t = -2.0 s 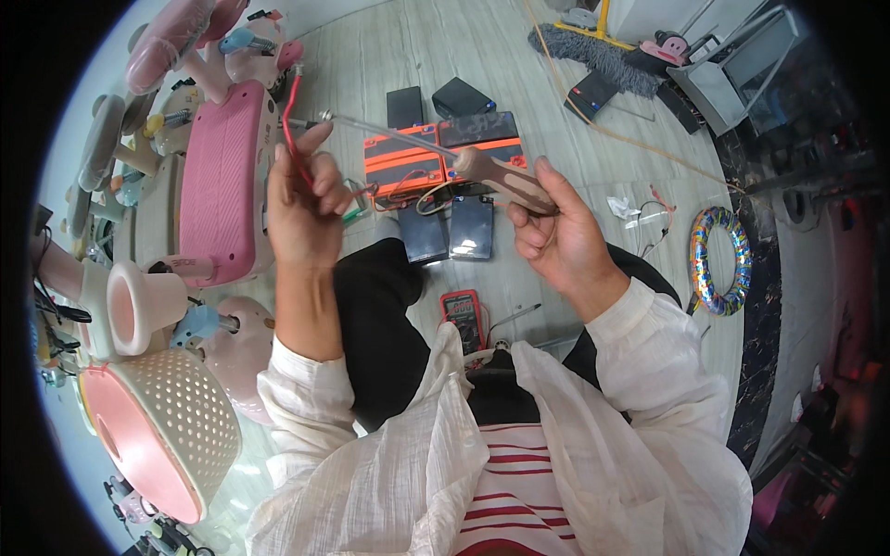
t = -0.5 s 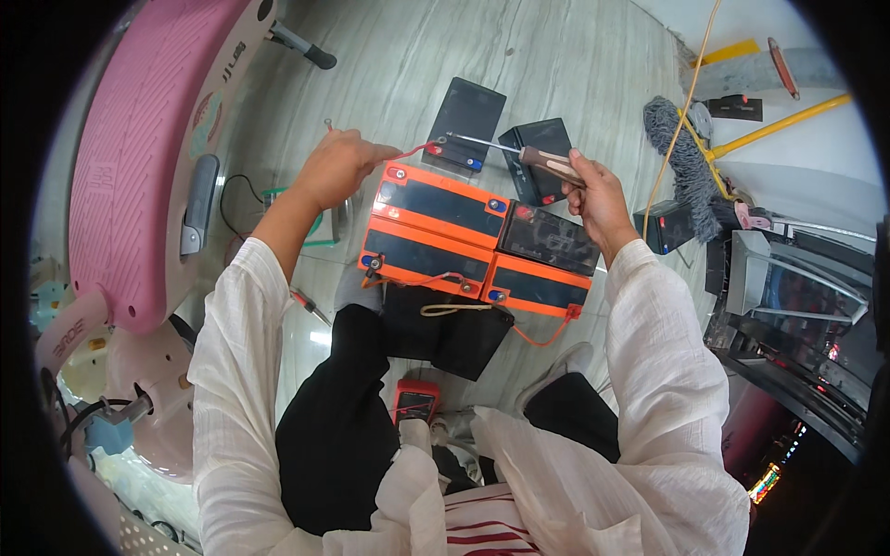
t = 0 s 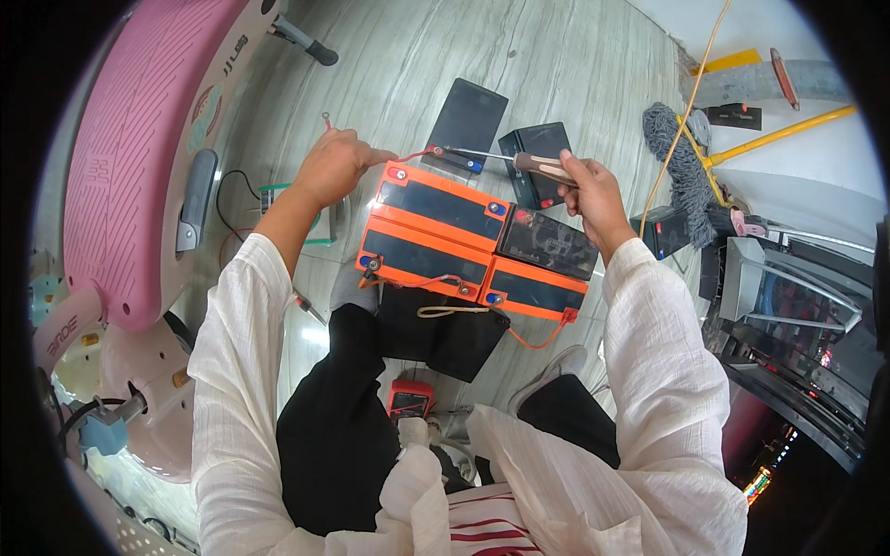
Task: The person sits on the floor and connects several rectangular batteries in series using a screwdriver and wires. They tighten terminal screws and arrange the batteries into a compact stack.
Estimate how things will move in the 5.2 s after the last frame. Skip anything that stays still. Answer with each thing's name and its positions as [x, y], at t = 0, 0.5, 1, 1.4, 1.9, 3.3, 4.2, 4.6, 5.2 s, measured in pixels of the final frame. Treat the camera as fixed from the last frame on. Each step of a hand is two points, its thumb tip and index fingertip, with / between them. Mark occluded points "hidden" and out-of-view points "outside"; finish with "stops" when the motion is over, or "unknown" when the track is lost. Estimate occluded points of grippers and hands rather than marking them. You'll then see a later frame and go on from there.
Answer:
brown-handled screwdriver: [526, 161] [519, 157] [511, 149] [470, 144] [466, 129] [458, 125] stops
short red jumper wire: [387, 158] [386, 158] [386, 157] [385, 159] [379, 158] [370, 168] [380, 147] [416, 191] [422, 191]
left hand: [367, 160]/[392, 154] [373, 162]/[394, 156] [377, 162]/[395, 155] [374, 162]/[394, 155] [350, 155]/[357, 154] [324, 165]/[324, 148] [347, 139]/[359, 138] [385, 218]/[400, 222] [394, 221]/[412, 227]
right hand: [566, 152]/[563, 171] [559, 142]/[560, 160] [541, 136]/[559, 142] [468, 155]/[493, 126] [466, 123]/[487, 111] [450, 130]/[473, 111] [460, 129]/[476, 110] [461, 130]/[481, 114] [451, 117]/[476, 108]

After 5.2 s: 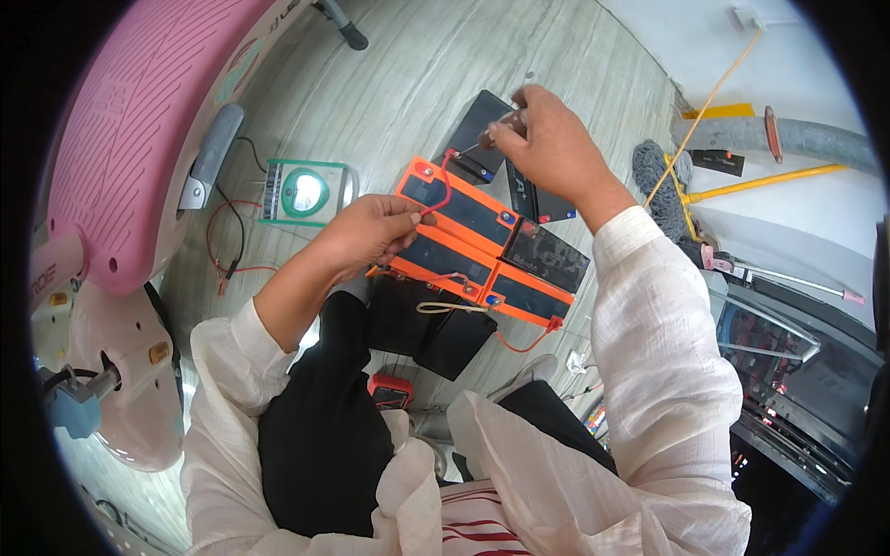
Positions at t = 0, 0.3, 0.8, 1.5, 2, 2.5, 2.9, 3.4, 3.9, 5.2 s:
short red jumper wire: [446, 190] [439, 188] [404, 161] [397, 160] [399, 159] [397, 159] [397, 159] [403, 159] [401, 160] [422, 152]
left hand: [417, 215]/[430, 223] [408, 208]/[422, 215] [366, 149]/[384, 152] [361, 152]/[380, 152] [362, 150]/[379, 153] [360, 151]/[379, 155] [358, 154]/[377, 156] [358, 154]/[376, 155] [356, 161]/[376, 163] [380, 170]/[395, 186]
right hand: [493, 129]/[512, 124] [503, 127]/[522, 123] [499, 131]/[518, 125] [497, 136]/[532, 135] [491, 142]/[520, 135] [492, 140]/[527, 136] [499, 140]/[522, 140] [491, 143]/[512, 138] [502, 141]/[527, 140] [486, 127]/[488, 133]

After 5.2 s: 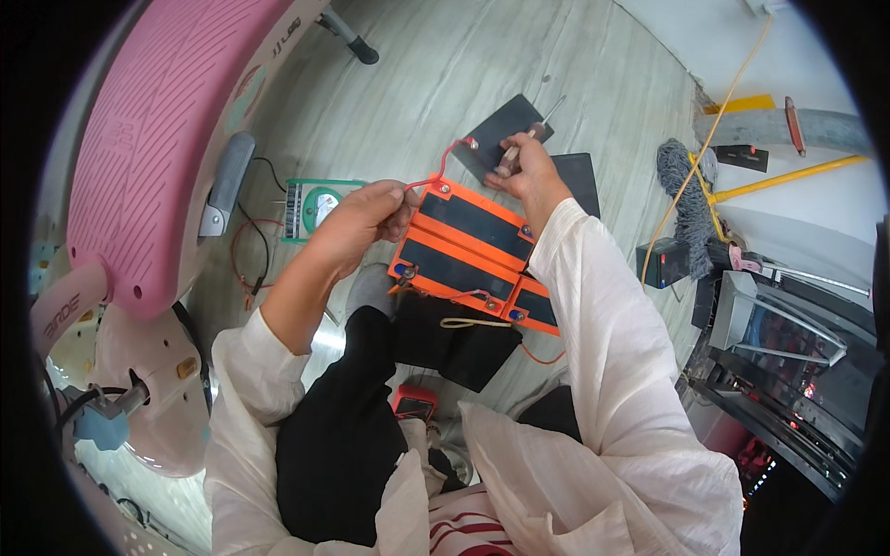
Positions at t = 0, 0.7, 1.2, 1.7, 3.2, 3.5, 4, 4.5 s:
brown-handled screwdriver: [520, 147] [553, 210] [516, 207] [508, 207] [488, 184] [485, 182] [483, 183] [477, 183]
short red jumper wire: [441, 168] [457, 162] [466, 160] [466, 160] [473, 148] [475, 146] [446, 127] [440, 128]
black rectangular battery: [501, 138] [491, 103] stops
left hand: [400, 188]/[416, 204] [409, 186]/[420, 192] [418, 183]/[432, 184] [418, 185]/[431, 182] [465, 177]/[446, 185] [467, 169]/[464, 180] [451, 140]/[451, 144] [445, 139]/[445, 143]
right hand: [508, 136]/[510, 142] [581, 236]/[589, 210] [541, 223]/[552, 202] [529, 223]/[543, 200] [477, 200]/[507, 167] [487, 194]/[509, 151] [480, 195]/[509, 159] [496, 195]/[507, 154]

